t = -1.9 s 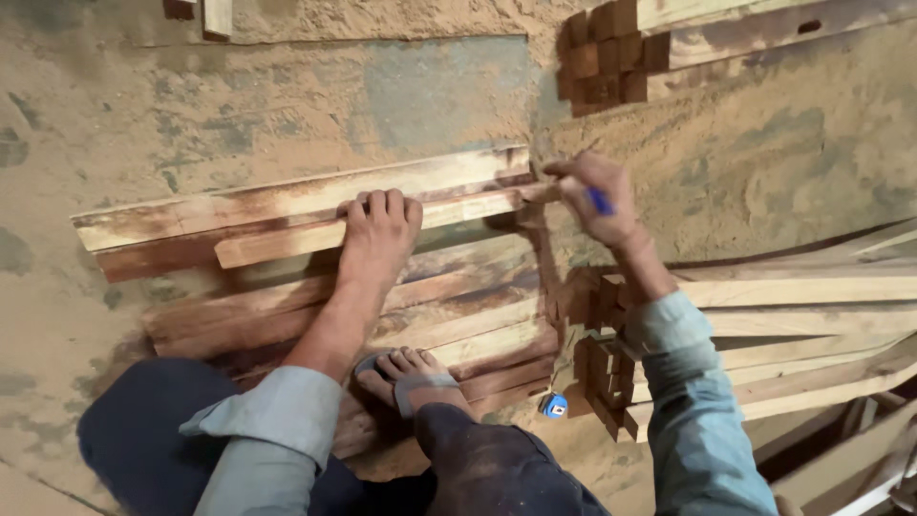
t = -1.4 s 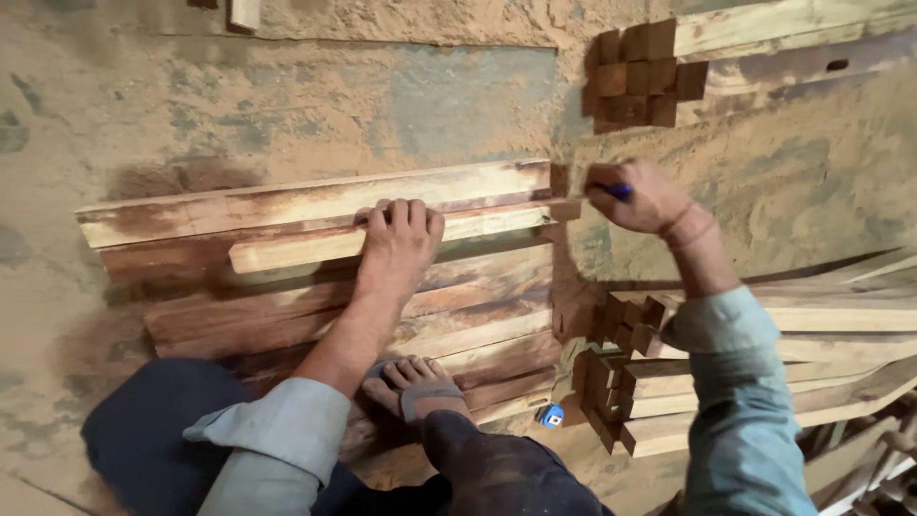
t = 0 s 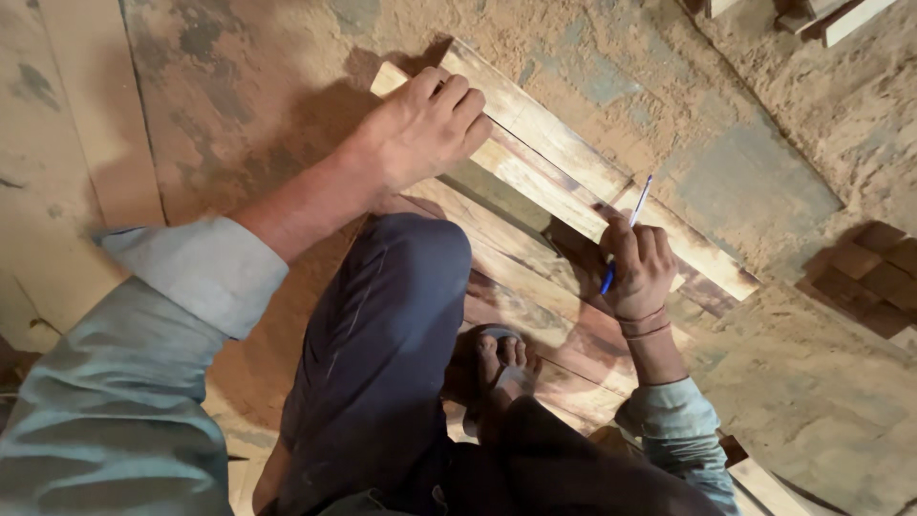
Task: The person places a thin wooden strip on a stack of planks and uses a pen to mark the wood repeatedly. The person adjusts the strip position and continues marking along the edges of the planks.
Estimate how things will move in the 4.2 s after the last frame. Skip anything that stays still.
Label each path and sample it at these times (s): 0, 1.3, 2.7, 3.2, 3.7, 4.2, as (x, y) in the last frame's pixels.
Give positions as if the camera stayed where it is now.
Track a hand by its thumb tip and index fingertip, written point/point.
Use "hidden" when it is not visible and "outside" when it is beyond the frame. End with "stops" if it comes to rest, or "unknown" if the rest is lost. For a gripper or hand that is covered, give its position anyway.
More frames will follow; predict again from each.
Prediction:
blue and white pen: (626, 234) (563, 167) (792, 341) (715, 347) (663, 212) (658, 212)
thin pale wooden strip: (523, 175) (506, 169) (606, 176) (606, 176) (593, 176) (594, 169)
dark reddish-brown plank: (570, 186) hidden (582, 207) (536, 221) (541, 248) (541, 248)
left hand: (454, 130)/(460, 121) (463, 137)/(461, 128) (472, 119)/(466, 46) (396, 151)/(384, 96) (487, 113)/(508, 96) (492, 106)/(502, 89)
right hand: (591, 240)/(612, 218) (549, 170)/(543, 162) (774, 298)/(809, 297) (719, 320)/(728, 316) (629, 229)/(654, 194) (635, 229)/(650, 193)

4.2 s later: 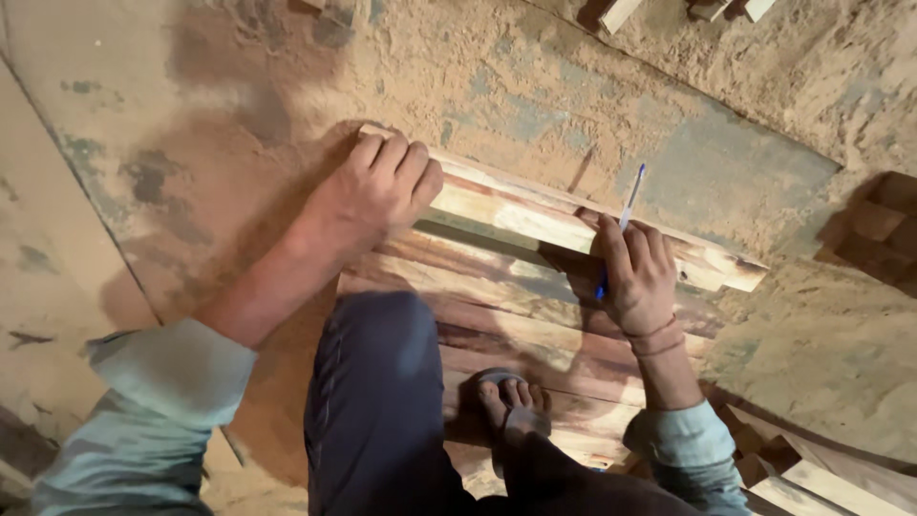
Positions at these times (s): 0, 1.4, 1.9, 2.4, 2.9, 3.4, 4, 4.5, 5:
blue and white pen: (622, 229) (611, 256) (550, 203) (721, 272) (795, 284) (791, 285) (781, 284) (785, 284) (790, 286)
thin pale wooden strip: (533, 212) (537, 216) (528, 218) (543, 226) (683, 267) stops
left hand: (417, 178)/(421, 161) (410, 189)/(422, 169) (412, 185)/(419, 166) (477, 214)/(489, 191) (594, 244)/(617, 222) (631, 244)/(643, 230) (612, 247)/(623, 238) (610, 235)/(614, 229) (612, 237)/(615, 226)
right hand: (605, 251)/(608, 213) (577, 242)/(575, 206) (540, 204)/(544, 215) (699, 286)/(706, 255) (732, 294)/(785, 264) (746, 289)/(784, 262) (752, 284)/(776, 260) (752, 282)/(780, 257) (758, 282)/(786, 261)

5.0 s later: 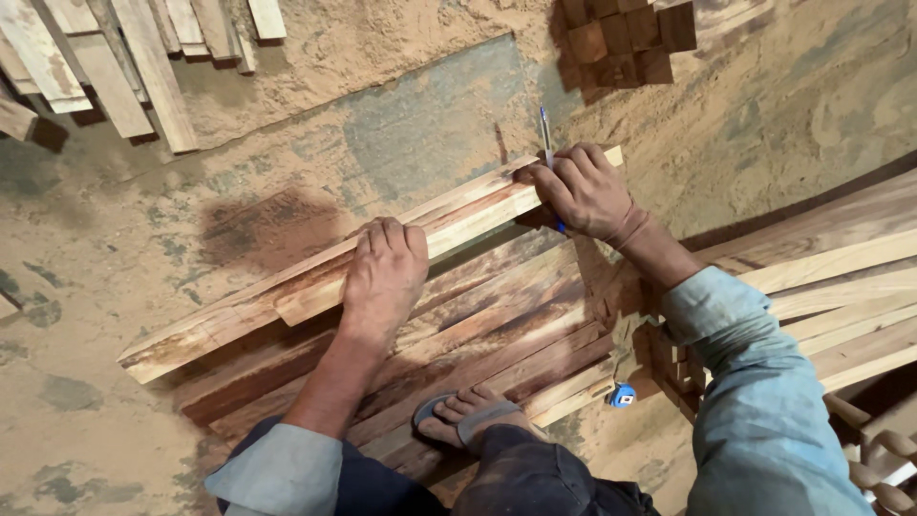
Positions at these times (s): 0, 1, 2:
blue and white pen: (552, 168) (601, 148) (535, 274)
right hand: (530, 183)/(526, 154) (569, 167)/(555, 131) (505, 270)/(501, 248)

